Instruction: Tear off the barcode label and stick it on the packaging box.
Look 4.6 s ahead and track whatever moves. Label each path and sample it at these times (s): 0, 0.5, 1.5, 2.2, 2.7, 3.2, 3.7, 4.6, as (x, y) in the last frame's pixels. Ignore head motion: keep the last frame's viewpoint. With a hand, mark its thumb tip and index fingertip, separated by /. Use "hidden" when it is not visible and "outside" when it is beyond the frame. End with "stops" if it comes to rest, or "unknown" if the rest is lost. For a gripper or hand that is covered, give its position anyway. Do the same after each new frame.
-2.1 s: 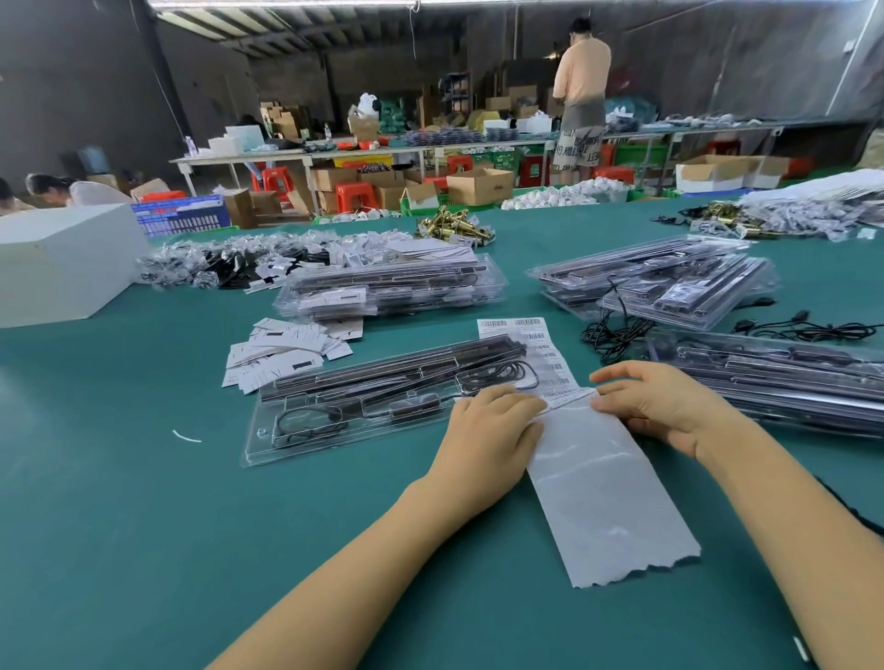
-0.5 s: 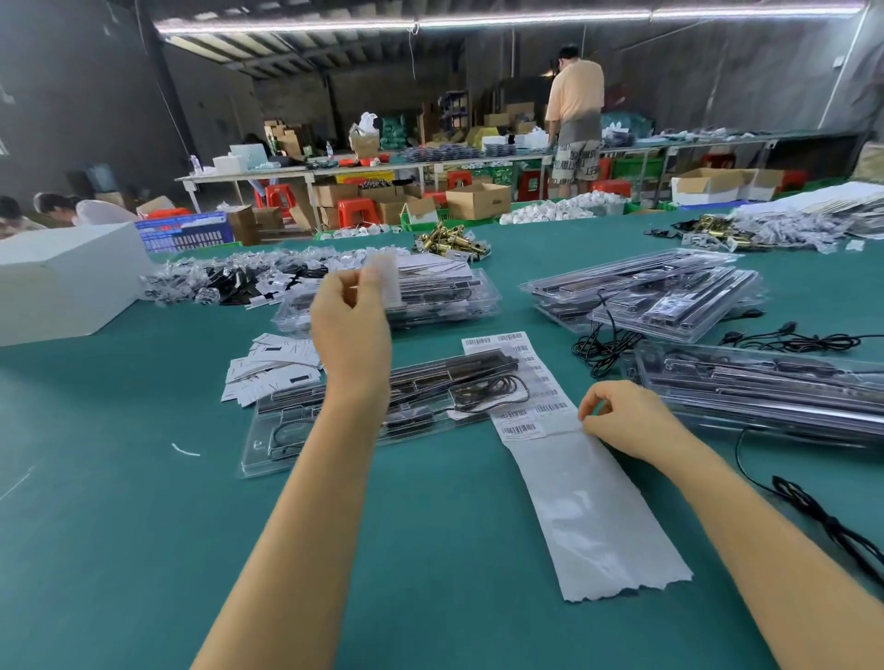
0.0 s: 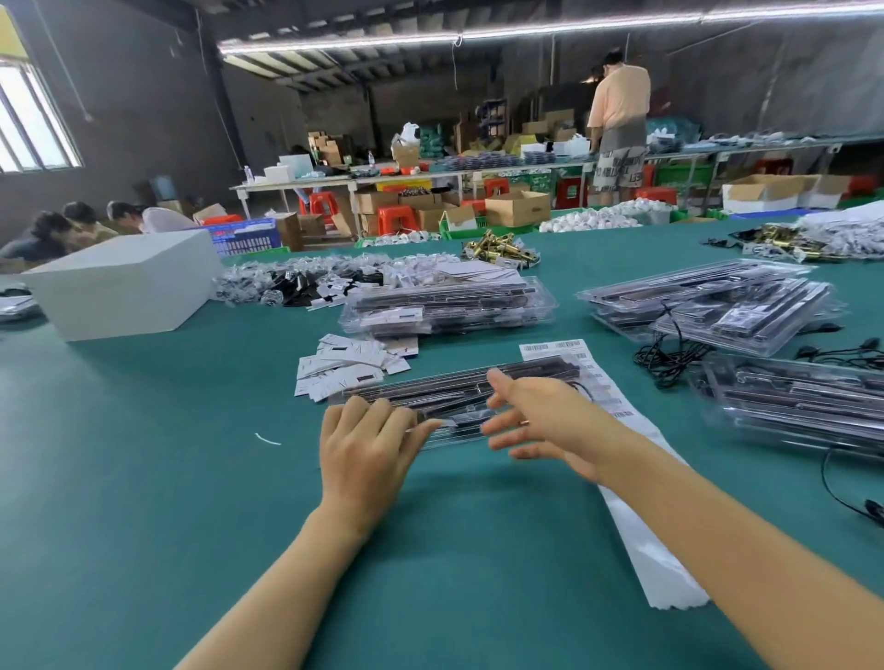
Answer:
small white barcode label: (444, 342) (417, 396) (403, 417) (408, 400) (417, 390) (408, 413) stops
clear plastic package with black rods and white card: (456, 398) (451, 399) (508, 398) stops
left hand: (428, 406)/(401, 423) (417, 410)/(386, 401) (386, 424)/(380, 418) (405, 400)/(409, 404) (396, 398)/(401, 385) (406, 404)/(408, 411) (406, 408)/(404, 415) (413, 412)/(401, 407)
right hand: (488, 370)/(488, 411) (429, 399)/(430, 384) (419, 408)/(413, 399) (430, 398)/(430, 389) (444, 383)/(448, 384) (437, 404)/(442, 408) (440, 406)/(443, 410) (418, 409)/(446, 396)

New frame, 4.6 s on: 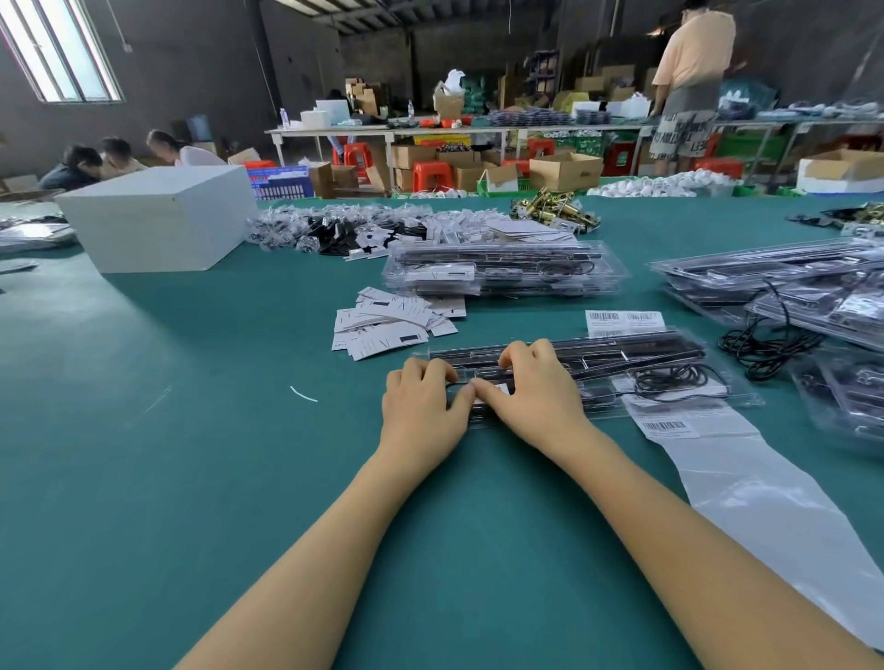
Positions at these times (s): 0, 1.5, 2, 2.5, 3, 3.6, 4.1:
small white barcode label: (486, 391) (534, 351) (534, 351) hidden hidden hidden hidden
clear plastic package with black rods and white card: (586, 374) (580, 374) (580, 357) (561, 206) (641, 301) (562, 327) (486, 227)
left hand: (465, 380)/(451, 374) (445, 373)/(435, 345) (372, 341)/(397, 334) (395, 337)/(427, 336) (413, 343)/(434, 346) (436, 366)/(443, 338) (355, 264)/(359, 264)
right hand: (471, 378)/(502, 366) (527, 383)/(545, 364) (539, 394)/(550, 345) (612, 236)/(600, 233) (678, 305)/(655, 314) (634, 314)/(595, 327) (655, 340)/(615, 330)

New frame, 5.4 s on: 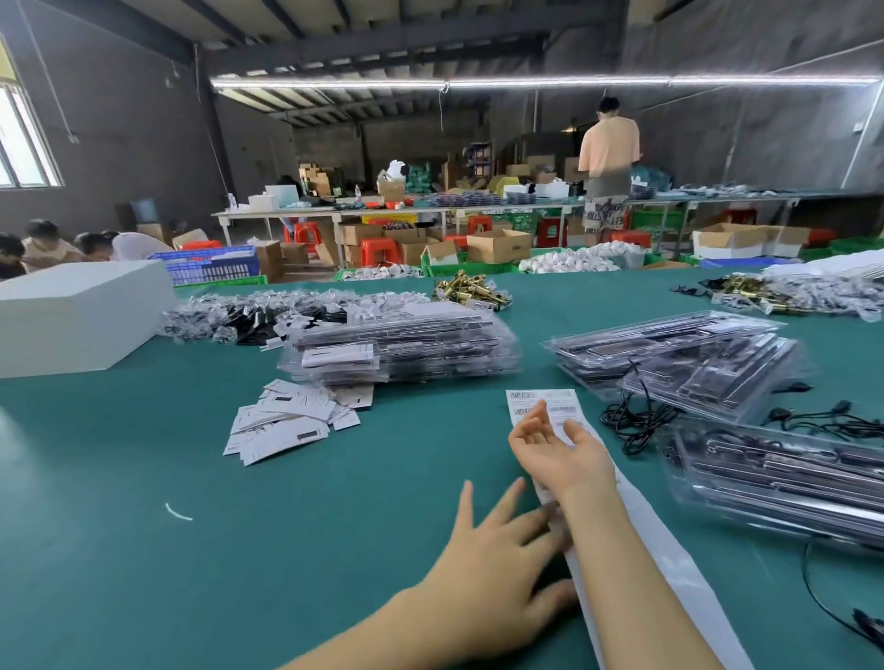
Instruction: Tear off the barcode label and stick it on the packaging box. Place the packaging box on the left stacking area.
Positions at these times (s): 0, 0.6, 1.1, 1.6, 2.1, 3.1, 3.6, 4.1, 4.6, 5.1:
long white barcode backing sheet: (638, 518) (690, 523) (602, 470) (602, 470) (602, 470) (602, 470) (644, 529) (694, 521) (701, 531) (701, 565)
clear plastic package with black rods: (656, 336) (656, 336) (656, 336) (656, 336) (622, 357) (497, 365) (412, 362) (410, 348) (358, 287) (362, 344)
black USB cable: (635, 424) (635, 424) (635, 424) (635, 424) (635, 424) (635, 424) (570, 437) (573, 429) (453, 469) (406, 526)
left hand: (570, 569)/(570, 510) (630, 568)/(630, 498) (446, 494)/(439, 487) (443, 492)/(430, 498) (439, 489)/(429, 488) (404, 436)/(436, 452) (386, 445)/(398, 427) (377, 443)/(395, 421) (321, 392)/(332, 394) (286, 390)/(294, 387)
right hand: (555, 417)/(536, 403) (535, 379)/(539, 360) (586, 384)/(580, 380) (592, 349)/(599, 357) (628, 398)/(636, 385) (537, 464)/(544, 458) (520, 506)/(538, 487) (570, 485)/(612, 465) (627, 494)/(609, 473) (557, 384)/(545, 422)

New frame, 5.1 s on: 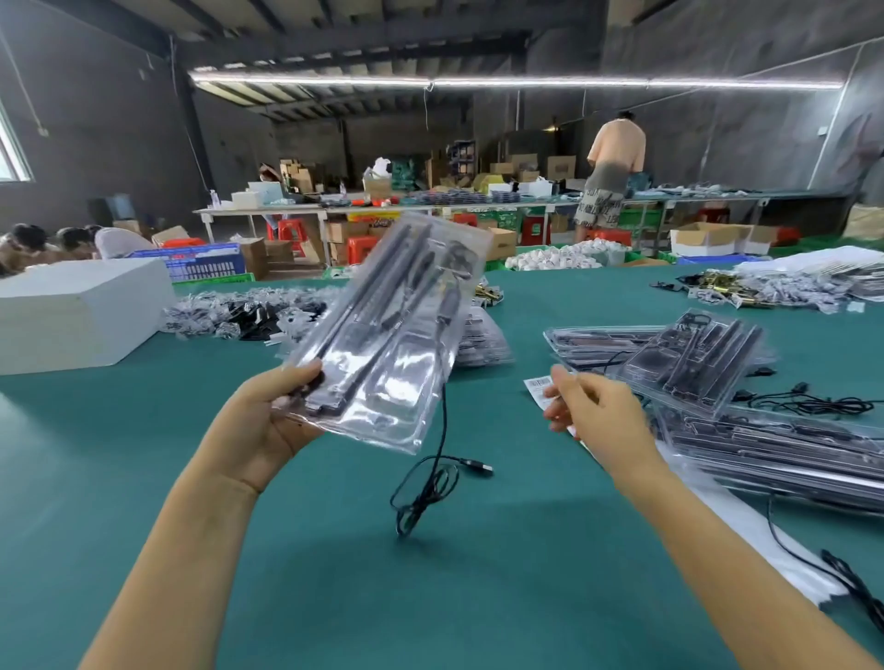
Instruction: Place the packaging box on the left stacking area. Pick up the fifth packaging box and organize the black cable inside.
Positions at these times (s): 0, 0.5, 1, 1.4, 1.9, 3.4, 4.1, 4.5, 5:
clear plastic package with black rods: (391, 332) (487, 416) (492, 401) (517, 382) (488, 392) (428, 434) stops
black USB cable: (431, 488) (444, 561) (404, 545) (392, 543) (392, 548) (436, 522) (434, 531) (429, 548) (417, 553)
left hand: (322, 373)/(329, 370) (342, 390)/(394, 423) (374, 445)/(368, 433) (382, 448)/(408, 446) (365, 445)/(377, 447) (428, 444)/(434, 448) (440, 446)/(450, 415) (440, 461)/(453, 416) (447, 453)/(460, 439)
right hand: (555, 367)/(545, 400) (508, 417)/(499, 423) (504, 425)/(484, 444) (450, 488)/(455, 432) (516, 452)/(514, 475) (464, 460)/(456, 449) (479, 442)/(478, 427) (479, 444)/(478, 422) (481, 443)/(479, 433)

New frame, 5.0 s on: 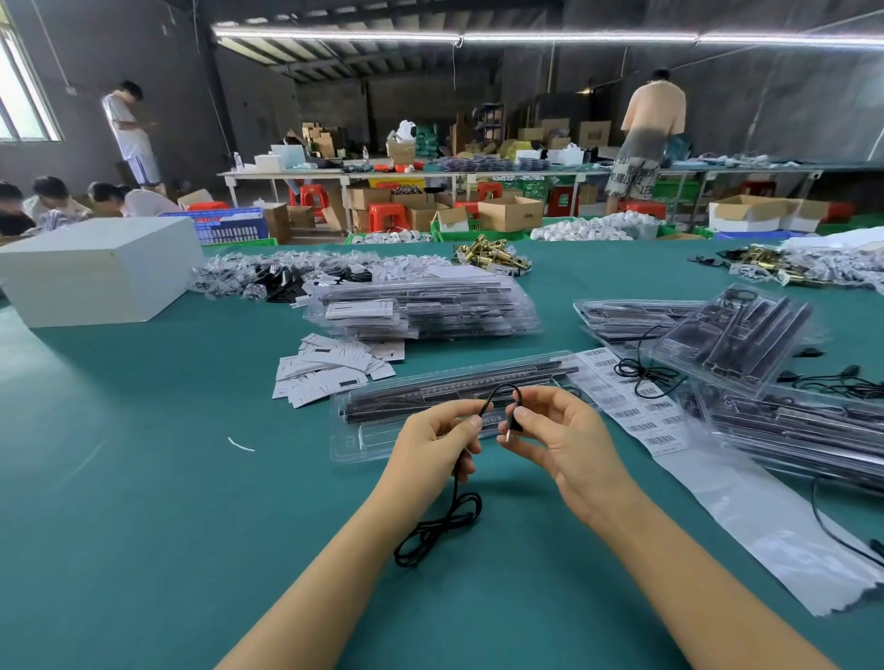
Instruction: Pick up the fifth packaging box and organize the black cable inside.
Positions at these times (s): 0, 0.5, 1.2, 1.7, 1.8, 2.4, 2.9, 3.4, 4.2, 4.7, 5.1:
black USB cable: (445, 514) (448, 510) (456, 511) (458, 504) (464, 510) (482, 521) (488, 516) (484, 520) (448, 488) (476, 445) (488, 453)
left hand: (477, 419)/(491, 405) (462, 409)/(470, 407) (473, 412)/(482, 398) (482, 410)/(473, 395) (476, 408)/(474, 398) (461, 405)/(460, 401) (492, 418)/(492, 393) (487, 413)/(494, 409) (433, 388)/(439, 381) (409, 380)/(403, 356) (416, 360)/(409, 369)
right hand: (512, 410)/(511, 400) (496, 421)/(487, 408) (474, 431)/(460, 409) (475, 422)/(472, 420) (472, 425)/(467, 424) (479, 425)/(457, 420) (499, 417)/(484, 417) (509, 467)/(505, 399) (445, 462)/(455, 455) (483, 430)/(477, 419) (484, 432)/(480, 426)

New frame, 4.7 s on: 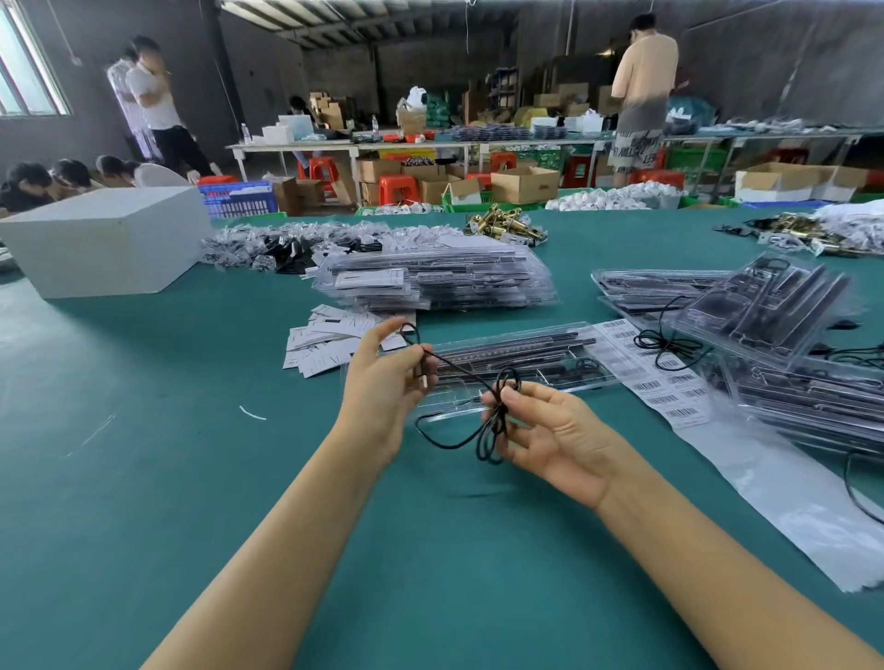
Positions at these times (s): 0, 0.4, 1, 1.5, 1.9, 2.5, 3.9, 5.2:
black USB cable: (490, 414) (503, 423) (493, 417) (507, 409) (522, 414) (519, 425) (450, 371) (477, 397)
left hand: (421, 348)/(415, 323) (428, 327)/(421, 337) (434, 350)/(445, 332) (468, 374)/(466, 382) (498, 391)/(493, 401) (509, 404)/(506, 425) (441, 354)/(456, 350) (477, 385)/(479, 389)
right hand: (498, 399)/(491, 388) (499, 402)/(494, 396) (484, 405)/(472, 427) (501, 388)/(486, 387) (517, 383)/(510, 382) (513, 383)/(506, 381) (476, 407)/(483, 423) (490, 405)/(496, 374)

